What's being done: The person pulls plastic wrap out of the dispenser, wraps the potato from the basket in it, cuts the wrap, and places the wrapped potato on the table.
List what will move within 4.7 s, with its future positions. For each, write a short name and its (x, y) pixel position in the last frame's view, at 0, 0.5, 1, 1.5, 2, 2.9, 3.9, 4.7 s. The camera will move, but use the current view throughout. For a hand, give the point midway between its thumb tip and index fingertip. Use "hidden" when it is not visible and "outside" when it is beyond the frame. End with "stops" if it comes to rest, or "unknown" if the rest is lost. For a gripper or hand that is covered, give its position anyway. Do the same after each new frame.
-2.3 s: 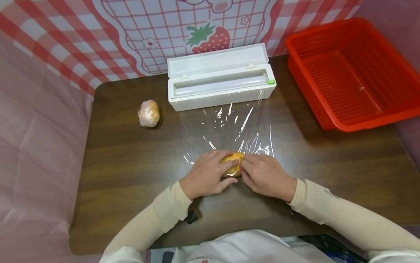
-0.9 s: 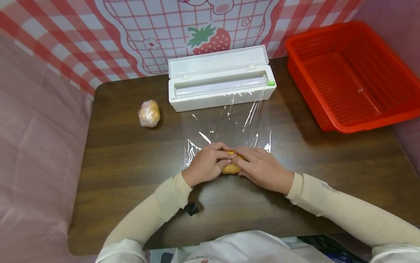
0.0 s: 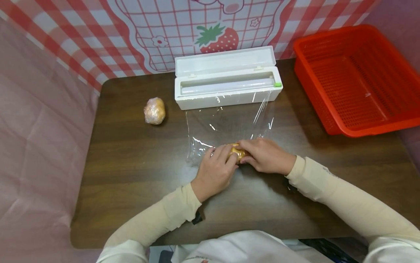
yellow potato: (237, 153) (240, 150) (235, 147) (233, 141) (234, 139) (233, 134) (234, 127) (233, 125)
clear plastic wrap sheet: (231, 134) (231, 130) (231, 129) (230, 126) (231, 124) (230, 121) (232, 120) (236, 121)
left hand: (240, 159) (238, 154) (239, 147) (238, 140) (237, 141) (235, 133) (234, 126) (237, 125)
right hand: (242, 156) (240, 148) (242, 149) (240, 143) (242, 140) (238, 133) (237, 126) (268, 91)

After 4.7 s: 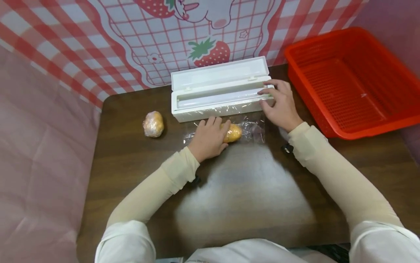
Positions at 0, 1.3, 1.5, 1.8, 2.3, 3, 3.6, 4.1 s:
left hand: (233, 133) (274, 96) (268, 97) (229, 103) (183, 109) (196, 113) (232, 137) (234, 138)
right hand: (261, 99) (273, 98) (271, 100) (269, 100) (268, 99) (272, 98) (237, 137) (238, 136)

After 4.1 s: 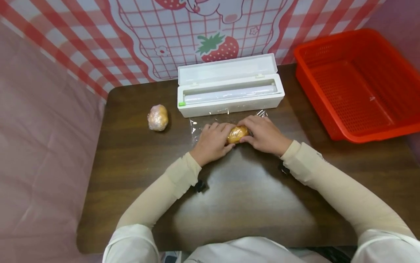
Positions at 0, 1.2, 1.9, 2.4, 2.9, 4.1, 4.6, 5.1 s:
yellow potato: (237, 134) (239, 146) (237, 143) (235, 139) (235, 134) (238, 141) (234, 138) (235, 140)
clear plastic wrap sheet: (233, 129) (235, 141) (235, 141) (234, 137) (234, 134) (238, 141) (234, 138) (235, 140)
left hand: (238, 135) (239, 146) (239, 145) (236, 140) (233, 138) (235, 145) (235, 137) (232, 141)

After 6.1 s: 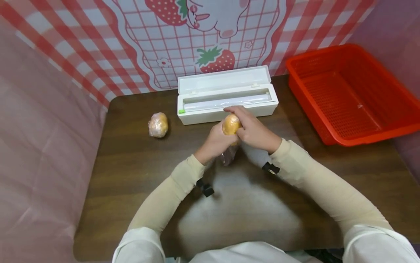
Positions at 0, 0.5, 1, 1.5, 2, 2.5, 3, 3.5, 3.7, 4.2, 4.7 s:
yellow potato: (231, 127) (233, 136) (236, 134) (241, 135) (240, 141) (240, 145) (245, 148) (249, 152) (251, 153) (250, 154) (251, 159)
clear plastic wrap sheet: (230, 132) (238, 154) (238, 150) (244, 152) (240, 158) (240, 159) (246, 147) (249, 152) (251, 154) (251, 156) (252, 160)
left hand: (244, 130) (238, 123) (239, 120) (245, 126) (244, 129) (245, 134) (250, 136) (253, 139) (253, 138) (254, 143) (255, 147)
right hand: (236, 120) (227, 117) (239, 128) (236, 141) (235, 150) (233, 150) (241, 139) (242, 140) (242, 138) (245, 131) (246, 138)

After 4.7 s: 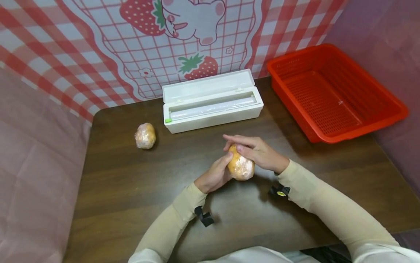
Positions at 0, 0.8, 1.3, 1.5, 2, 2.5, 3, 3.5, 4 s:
yellow potato: (240, 163) (241, 161) (237, 152) (235, 152) (209, 145) (172, 144) (139, 141) (124, 143) (127, 141)
clear plastic wrap sheet: (241, 164) (241, 162) (238, 152) (236, 152) (209, 144) (172, 143) (139, 140) (124, 142) (126, 140)
left hand: (244, 151) (242, 150) (239, 151) (238, 151) (210, 144) (174, 142) (139, 139) (123, 140) (125, 138)
right hand: (233, 142) (230, 138) (229, 130) (228, 128) (237, 119) (238, 123) (241, 125) (244, 127) (247, 126)

